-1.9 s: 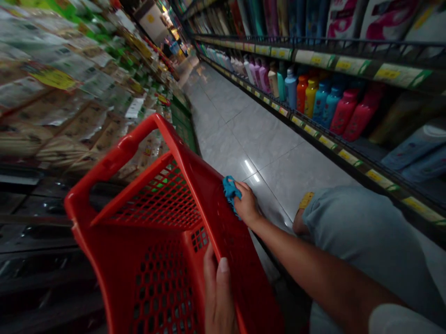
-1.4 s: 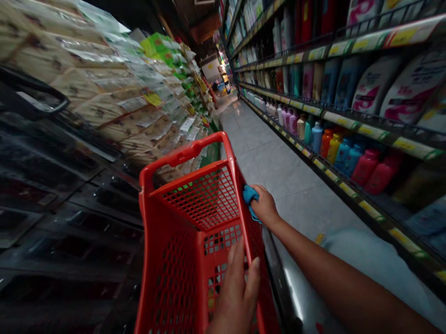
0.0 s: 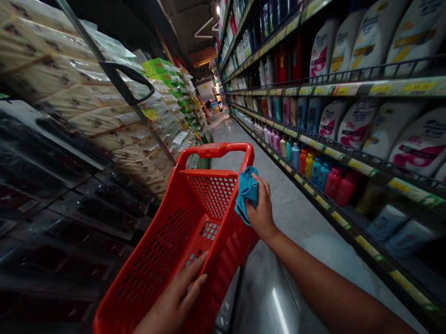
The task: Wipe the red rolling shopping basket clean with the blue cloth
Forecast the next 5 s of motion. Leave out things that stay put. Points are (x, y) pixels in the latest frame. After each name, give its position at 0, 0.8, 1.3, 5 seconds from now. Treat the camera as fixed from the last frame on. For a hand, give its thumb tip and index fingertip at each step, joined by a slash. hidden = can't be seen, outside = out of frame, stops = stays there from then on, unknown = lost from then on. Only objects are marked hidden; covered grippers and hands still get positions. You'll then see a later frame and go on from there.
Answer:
red rolling shopping basket: (192, 237) (188, 244) (167, 250) (165, 279)
blue cloth: (247, 192) (272, 156) (273, 195) (231, 286)
left hand: (202, 281)/(206, 255) (179, 283)/(188, 264) (203, 257)/(209, 249) unknown
right hand: (249, 198)/(252, 176) (274, 159)/(265, 150) (276, 195)/(258, 189) (229, 277)/(220, 264)

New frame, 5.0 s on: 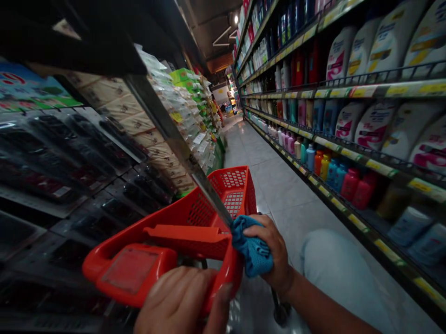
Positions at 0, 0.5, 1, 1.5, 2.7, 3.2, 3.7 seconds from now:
red rolling shopping basket: (202, 234) (198, 230) (193, 226) (202, 220) (199, 216) (202, 216) (200, 219)
blue cloth: (251, 245) (221, 229) (230, 238) (233, 260) hidden hidden (278, 212)
right hand: (248, 240)/(242, 227) (230, 231)/(216, 215) (232, 246)/(229, 226) (232, 274)/(231, 252) unknown

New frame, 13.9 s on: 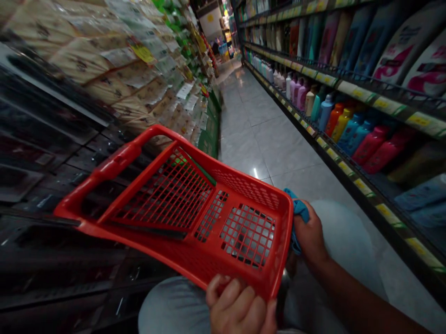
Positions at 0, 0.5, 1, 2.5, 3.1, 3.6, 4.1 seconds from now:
red rolling shopping basket: (195, 218) (200, 225) (201, 206) (193, 202) (202, 221) (211, 227) (228, 214)
blue cloth: (298, 213) (287, 218) (278, 234) (235, 162) (258, 201) (260, 222) (256, 177)
right hand: (291, 209)/(289, 203) (278, 216)/(275, 216) (273, 227)/(265, 209) (237, 165)/(229, 150) (263, 219)/(249, 194) (276, 231)/(250, 221) (266, 184)/(247, 175)

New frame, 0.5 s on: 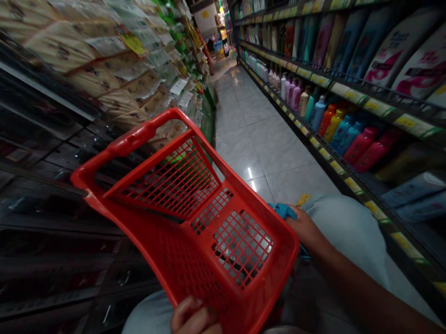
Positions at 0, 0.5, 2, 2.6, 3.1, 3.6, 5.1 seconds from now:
red rolling shopping basket: (195, 223) (196, 203) (187, 199) (197, 218) (207, 225) (223, 211) (201, 199)
blue cloth: (284, 213) (275, 230) (231, 158) (256, 196) (258, 218) (253, 173) (143, 176)
right hand: (275, 212)/(272, 212) (270, 222)/(261, 205) (233, 161)/(225, 146) (261, 215)/(246, 190) (274, 226)/(247, 217) (264, 179)/(244, 170) (152, 186)/(128, 182)

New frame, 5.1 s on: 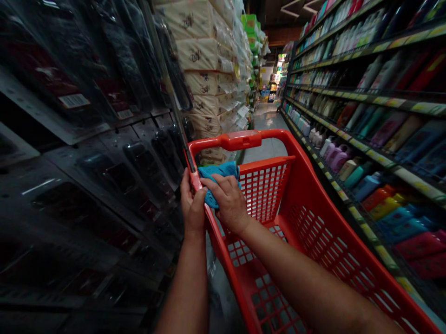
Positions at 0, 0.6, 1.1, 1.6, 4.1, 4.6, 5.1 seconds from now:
red rolling shopping basket: (282, 237) (283, 234) (287, 233) (284, 233) hidden (290, 257) (302, 282)
blue cloth: (220, 180) (237, 218) (251, 219) (234, 253) (263, 288) (311, 314) hidden
left hand: (206, 186)/(190, 168) (210, 186)/(194, 166) (213, 186)/(202, 165) (214, 189)/(206, 167) unknown
right hand: (221, 194)/(206, 181) (235, 224)/(227, 221) (251, 230)/(246, 222) (232, 243)/(228, 245) (269, 312)/(260, 294) outside unknown

